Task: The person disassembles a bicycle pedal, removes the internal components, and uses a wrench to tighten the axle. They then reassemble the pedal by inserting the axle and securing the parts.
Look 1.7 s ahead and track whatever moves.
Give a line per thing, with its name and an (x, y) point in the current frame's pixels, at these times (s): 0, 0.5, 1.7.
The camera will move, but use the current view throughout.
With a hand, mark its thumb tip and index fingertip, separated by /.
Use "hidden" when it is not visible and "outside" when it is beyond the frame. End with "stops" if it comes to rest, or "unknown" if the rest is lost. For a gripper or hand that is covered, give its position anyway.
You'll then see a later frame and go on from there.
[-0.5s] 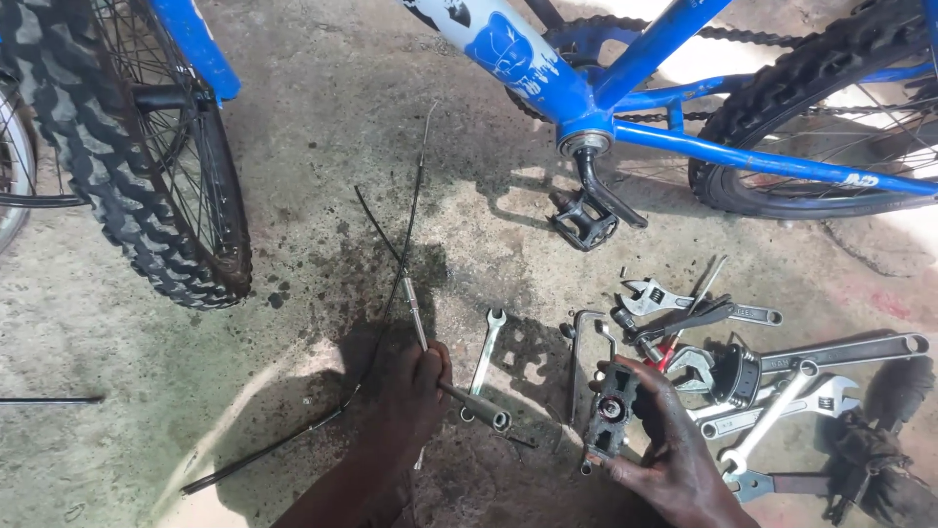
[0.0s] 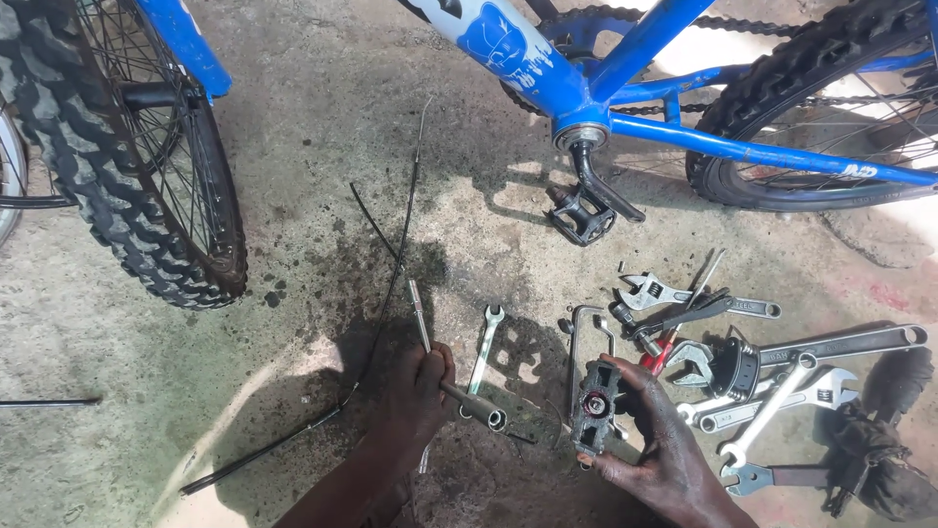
black bicycle pedal: (595, 406) (594, 402) (577, 419)
left hand: (454, 398)/(450, 375) (445, 359)/(449, 378) (437, 353)/(450, 366)

